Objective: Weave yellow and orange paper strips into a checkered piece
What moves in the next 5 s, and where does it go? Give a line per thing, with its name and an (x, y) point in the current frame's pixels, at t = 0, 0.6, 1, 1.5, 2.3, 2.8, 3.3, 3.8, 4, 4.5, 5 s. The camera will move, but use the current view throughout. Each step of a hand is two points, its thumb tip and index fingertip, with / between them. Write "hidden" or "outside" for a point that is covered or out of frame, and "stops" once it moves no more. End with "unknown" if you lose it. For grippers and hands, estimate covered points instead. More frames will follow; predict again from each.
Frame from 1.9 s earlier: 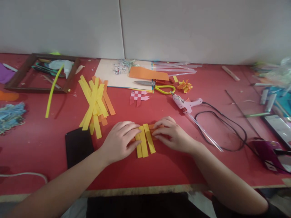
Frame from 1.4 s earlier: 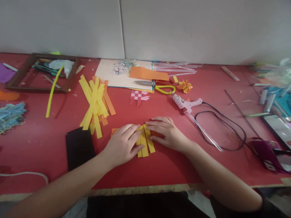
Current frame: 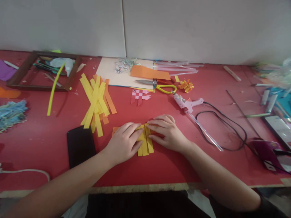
left hand: (141, 140)/(144, 130) (139, 135)/(141, 128) (138, 135)/(141, 129) (140, 136)/(141, 128) (143, 139)/(145, 135) (148, 145)/(148, 135) (145, 141)/(145, 134) (144, 140)/(147, 134) (144, 140)/(149, 134) (143, 136)/(147, 134) (144, 137)/(147, 134)
right hand: (150, 135)/(146, 128) (148, 137)/(144, 132) (148, 137)/(142, 132) (147, 138)/(141, 131) (148, 139)/(141, 131) (158, 122)/(157, 119) (150, 127)/(147, 123) (149, 128)/(148, 125) (151, 125)/(149, 124) (156, 123)/(160, 122) (156, 125)/(159, 123)

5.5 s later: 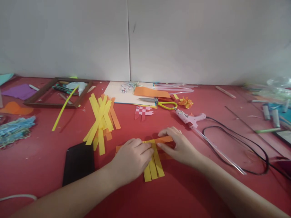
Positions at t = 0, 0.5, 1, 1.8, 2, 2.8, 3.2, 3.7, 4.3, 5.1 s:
folded orange paper strip: (162, 140) (158, 140) (157, 142) (157, 142) (158, 142) (158, 141) (158, 142) (158, 142) (158, 141) (153, 142)
left hand: (151, 156)/(154, 152) (151, 157)/(152, 153) (150, 157)/(152, 153) (152, 161)/(155, 151) (166, 194)/(160, 152) (165, 203)/(157, 150) (165, 202)/(158, 150) (165, 202)/(158, 150) (164, 185)/(158, 150) (142, 149)/(143, 148)
right hand: (161, 141)/(161, 139) (160, 144)/(159, 136) (163, 144)/(153, 137) (161, 139)/(155, 139) (162, 138)/(156, 137) (165, 136)/(159, 135) (165, 136)/(159, 134) (168, 134)/(162, 133) (165, 136)/(162, 137) (155, 139)/(151, 138)

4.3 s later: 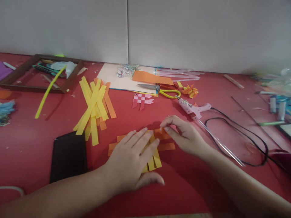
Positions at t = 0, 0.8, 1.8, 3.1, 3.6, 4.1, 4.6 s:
folded orange paper strip: (157, 132) (151, 133) (150, 134) (149, 134) (143, 135) (142, 136) (141, 137)
left hand: (162, 178)/(156, 141) (139, 139)/(140, 139) (139, 140)/(141, 137) (138, 141)/(140, 136) stops
right hand: (166, 127)/(161, 127) (153, 130)/(150, 129) (159, 139)/(155, 138) (157, 135)/(153, 137) (156, 136)/(149, 136) stops

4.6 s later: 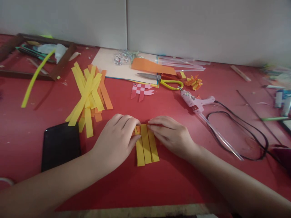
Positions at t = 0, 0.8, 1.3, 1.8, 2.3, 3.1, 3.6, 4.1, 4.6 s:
yellow and orange paper strip weave: (146, 145) (146, 145) (146, 144) (146, 144) (147, 145) (147, 140) stops
folded orange paper strip: (139, 130) (140, 128) (147, 127) (147, 126) (144, 127) (136, 126) stops
left hand: (136, 133)/(137, 128) (137, 133)/(138, 127) (136, 133)/(139, 130) (135, 132)/(140, 130) (136, 134)/(141, 132) (157, 157)/(154, 139) (152, 152)/(150, 138) stops
right hand: (153, 129)/(148, 130) (155, 129)/(150, 130) (156, 131)/(151, 129) (158, 131)/(151, 131) (160, 133)/(154, 128) (158, 132)/(151, 129) (157, 133)/(150, 129) (156, 134)/(149, 129) (159, 125)/(154, 123)

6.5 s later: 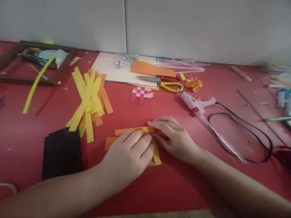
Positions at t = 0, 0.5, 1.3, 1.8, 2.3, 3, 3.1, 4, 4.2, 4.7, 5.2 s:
folded orange paper strip: (138, 130) (138, 130) (139, 131) (140, 131) (139, 131) (137, 130) (137, 130) (131, 132) (131, 132) (135, 130) (138, 130)
left hand: (152, 153)/(151, 144) (151, 153)/(153, 145) (161, 181)/(156, 150) (161, 184)/(156, 150) (162, 184)/(156, 150) (162, 185)/(155, 150) (162, 185)/(156, 150) (160, 185)/(157, 147) (159, 185)/(157, 147) (159, 186)/(158, 148) (166, 182)/(158, 145)
right hand: (155, 131)/(148, 125) (155, 132)/(149, 128) (162, 131)/(154, 124) (156, 133)/(151, 125) (155, 132)/(152, 131) (160, 134)/(152, 133) (159, 134)/(153, 135) (130, 130)/(131, 132) (127, 128)/(129, 130) (142, 121)/(143, 125) (159, 137)/(152, 132)

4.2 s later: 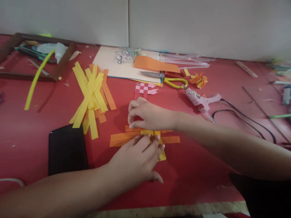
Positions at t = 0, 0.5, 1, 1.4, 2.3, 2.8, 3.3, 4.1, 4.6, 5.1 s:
folded orange paper strip: (135, 128) (140, 127) (142, 127) (143, 126) (141, 125) (143, 124) stops
black smartphone: (68, 153) (68, 153) (68, 153) (70, 163) stops
left hand: (164, 181)/(161, 144) (164, 181)/(162, 145) (172, 178)/(163, 142) (135, 127)/(136, 124) (133, 124)/(134, 123) (138, 133)/(141, 133) (139, 132)/(143, 130) (144, 135)/(144, 130) (143, 136)/(143, 130) (143, 136)/(140, 132)
right hand: (131, 125)/(132, 127) (147, 118)/(148, 121) (164, 134)/(157, 129) (163, 134)/(155, 129) (163, 134)/(156, 129) (163, 134)/(155, 128) (162, 136)/(154, 128) (160, 140)/(150, 134) stops

